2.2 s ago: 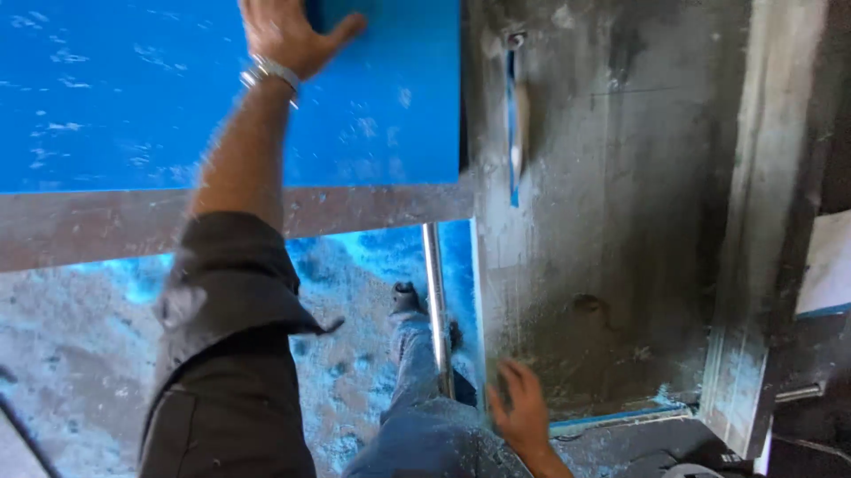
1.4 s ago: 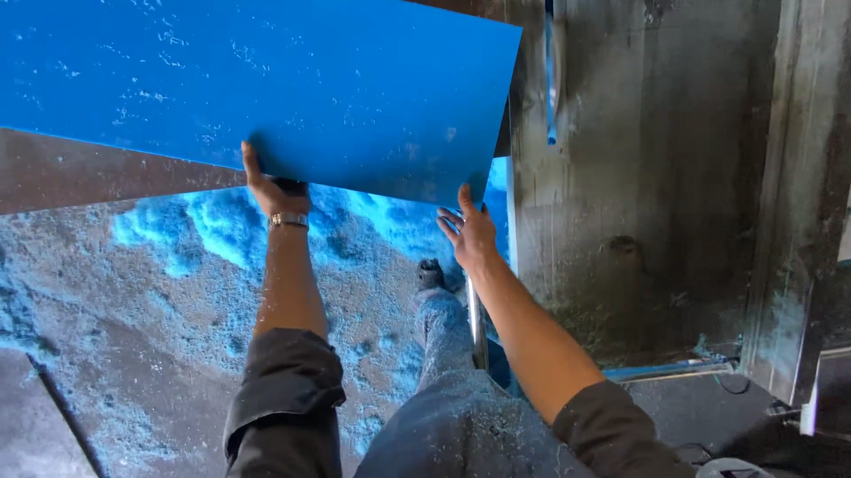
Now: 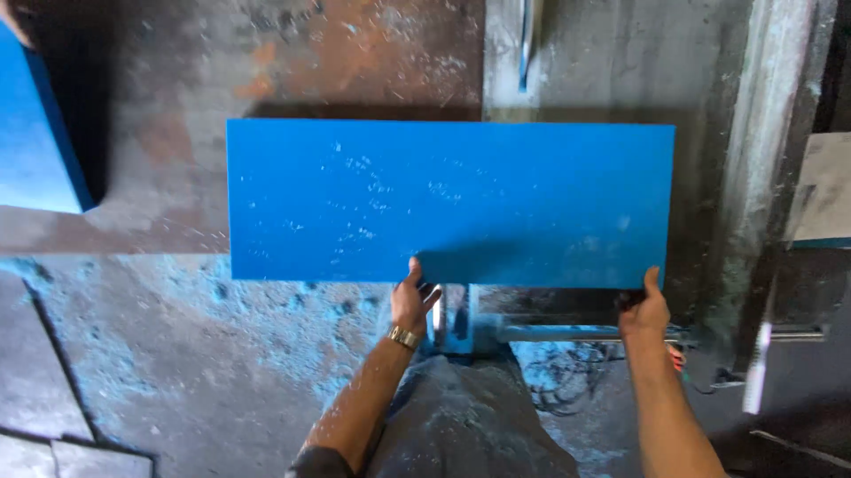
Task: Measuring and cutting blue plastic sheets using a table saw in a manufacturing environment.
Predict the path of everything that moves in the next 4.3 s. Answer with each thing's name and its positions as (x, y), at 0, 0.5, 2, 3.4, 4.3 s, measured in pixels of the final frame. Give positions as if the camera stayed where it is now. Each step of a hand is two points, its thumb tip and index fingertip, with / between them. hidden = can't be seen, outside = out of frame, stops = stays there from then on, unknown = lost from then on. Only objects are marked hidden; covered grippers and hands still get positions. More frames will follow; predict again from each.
blue plastic sheet: (449, 202) (497, 173) (499, 174) (517, 135) (526, 125)
left hand: (410, 260)/(424, 266) (374, 234)/(360, 232) (329, 172)/(278, 171) (425, 221)/(410, 153) (425, 213)/(405, 142)
right hand: (656, 272)/(638, 272) (652, 250)/(640, 263) (658, 237)/(642, 253) (589, 226)/(620, 168) (590, 217)/(621, 155)

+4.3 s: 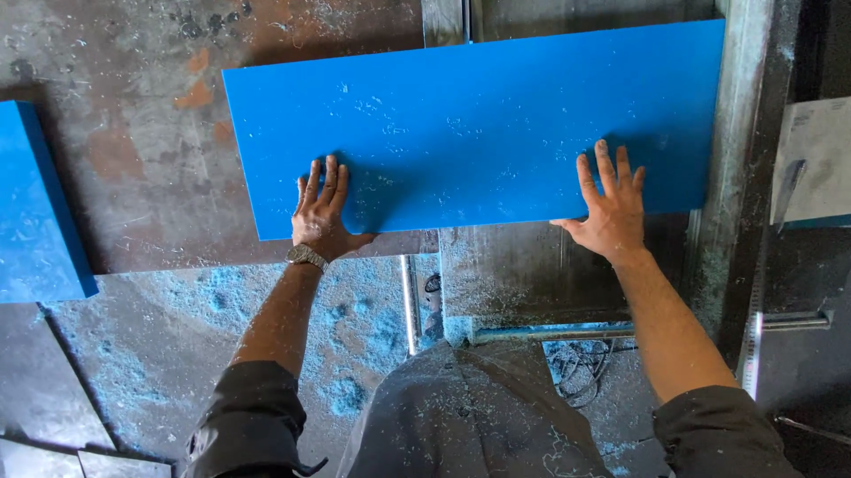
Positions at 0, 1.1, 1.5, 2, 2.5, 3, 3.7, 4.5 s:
blue plastic sheet: (472, 133) (477, 109) (482, 104) (480, 92) (484, 80) (484, 74) (484, 67) (404, 71)
left hand: (376, 235)/(342, 166) (377, 220)/(341, 146) (376, 217)/(341, 139) (375, 204)/(341, 124) (375, 192)/(341, 107) (374, 176)/(342, 89) (375, 162)/(341, 72) (378, 151)/(339, 60)
right hand: (553, 225)/(582, 158) (561, 208)/(591, 136) (563, 203)/(594, 128) (567, 190)/(598, 114) (570, 174)/(600, 96) (572, 157)/(602, 77) (578, 139)/(608, 61) (583, 123)/(615, 43)

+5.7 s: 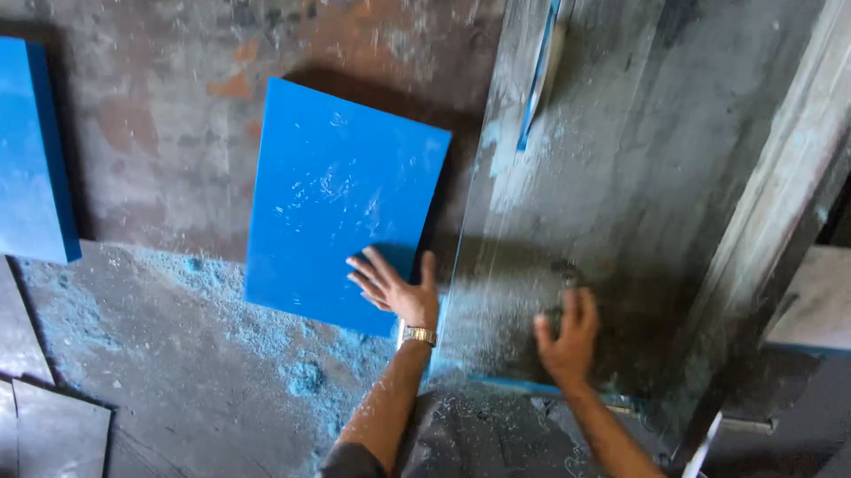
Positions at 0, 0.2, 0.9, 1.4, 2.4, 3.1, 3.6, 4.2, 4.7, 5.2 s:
blue plastic sheet: (343, 206) (343, 210) (467, 246) (481, 248) (629, 261) (642, 240) (649, 221) (651, 212) (658, 198) (663, 190)
left hand: (429, 253)/(365, 248) (333, 275)/(284, 268) (518, 405)/(525, 388) (379, 273)/(356, 258) (530, 297)/(490, 268) (610, 311)/(645, 247) (619, 304)/(648, 233) (624, 298)/(651, 224) (624, 289)/(659, 211) (631, 281)/(663, 201)
right hand: (540, 320)/(570, 293) (455, 371)/(457, 354) (488, 383)/(484, 379) (522, 347)/(511, 346) (621, 334)/(616, 338) (622, 319)/(660, 262) (625, 307)/(669, 251) (627, 301)/(673, 242) (633, 290)/(682, 231) (636, 285)/(688, 220)

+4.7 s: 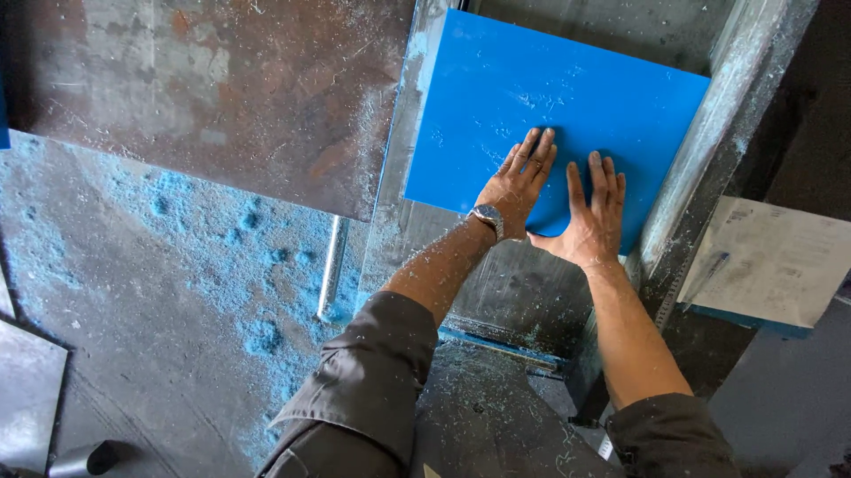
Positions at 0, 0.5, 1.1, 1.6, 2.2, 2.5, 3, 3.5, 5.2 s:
blue plastic sheet: (551, 130) (556, 122) (562, 102) (563, 89) (566, 65) (570, 55) (569, 55) (577, 57) hidden
left hand: (520, 228)/(551, 144) (528, 222)/(556, 134) (532, 211)/(563, 113) (532, 199)/(563, 94) (538, 176)/(570, 66) (541, 164)/(572, 55) (541, 154)/(574, 47) (554, 142)/(591, 31) outside
right hand: (531, 234)/(571, 166) (534, 228)/(577, 155) (541, 210)/(586, 135) (540, 197)/(588, 117) (550, 170)/(593, 87) (554, 162)/(594, 77) (556, 157)/(596, 70) (571, 142)/(614, 57) (262, 424)/(264, 414)

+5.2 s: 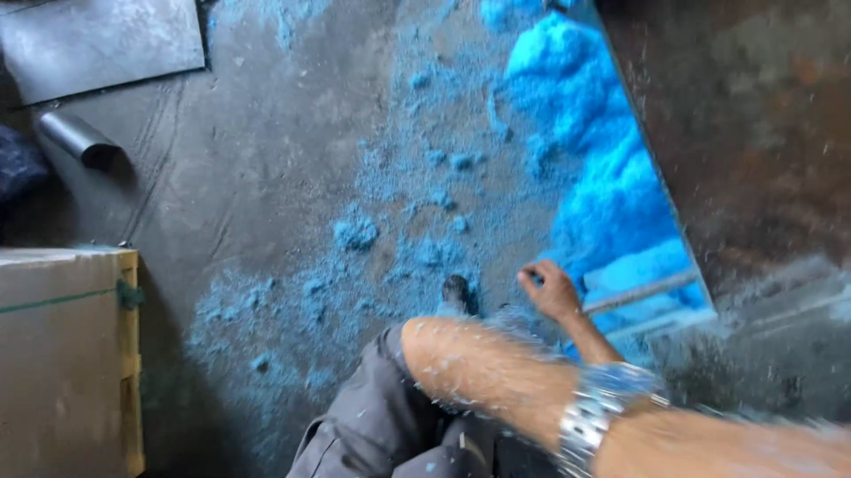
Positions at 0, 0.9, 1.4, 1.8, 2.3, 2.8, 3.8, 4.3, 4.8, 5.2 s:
stack of blue plastic sheets: hidden outside outside (467, 16) (416, 18) (431, 43) (648, 115) outside outside outside
left hand: outside (383, 206)/(380, 217) (419, 122)/(425, 141) (432, 94)/(432, 112) (402, 113)/(414, 129) (401, 141)/(408, 149) unknown
right hand: (522, 270)/(526, 266) (460, 193)/(467, 192) (469, 150)/(477, 147) (640, 5)/(674, 7) (575, 32)/(605, 40) (568, 68)/(604, 92) (658, 212)/(637, 219) outside outside outside

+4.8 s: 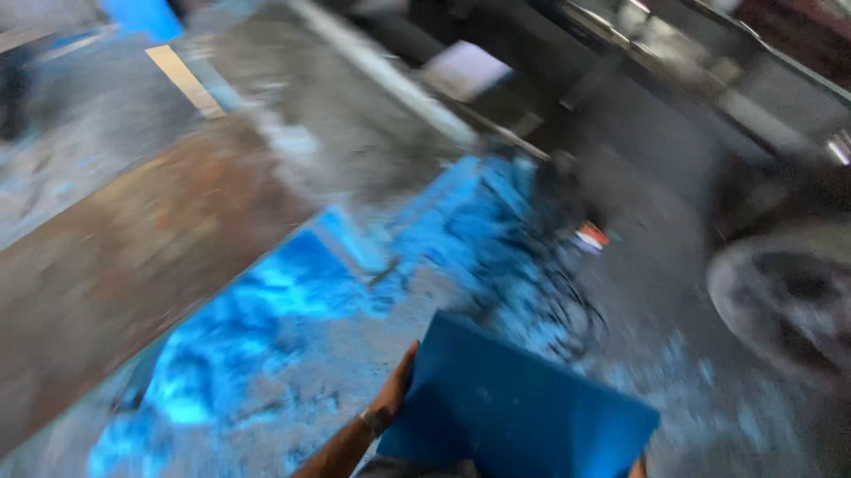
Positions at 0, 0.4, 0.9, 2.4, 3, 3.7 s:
stack of blue plastic sheets: (512, 409) (547, 364) (604, 388) (601, 315) (543, 264) (551, 239)
left hand: (405, 352)/(413, 342) (458, 311)/(466, 321) (529, 330)/(534, 343) (545, 309)/(555, 324) (483, 290)/(481, 295) (510, 242)/(502, 246)
right hand: (625, 464)/(613, 449) (640, 476)/(626, 470) outside (691, 334)/(690, 351) (571, 267)/(561, 274) (578, 273)/(577, 285)

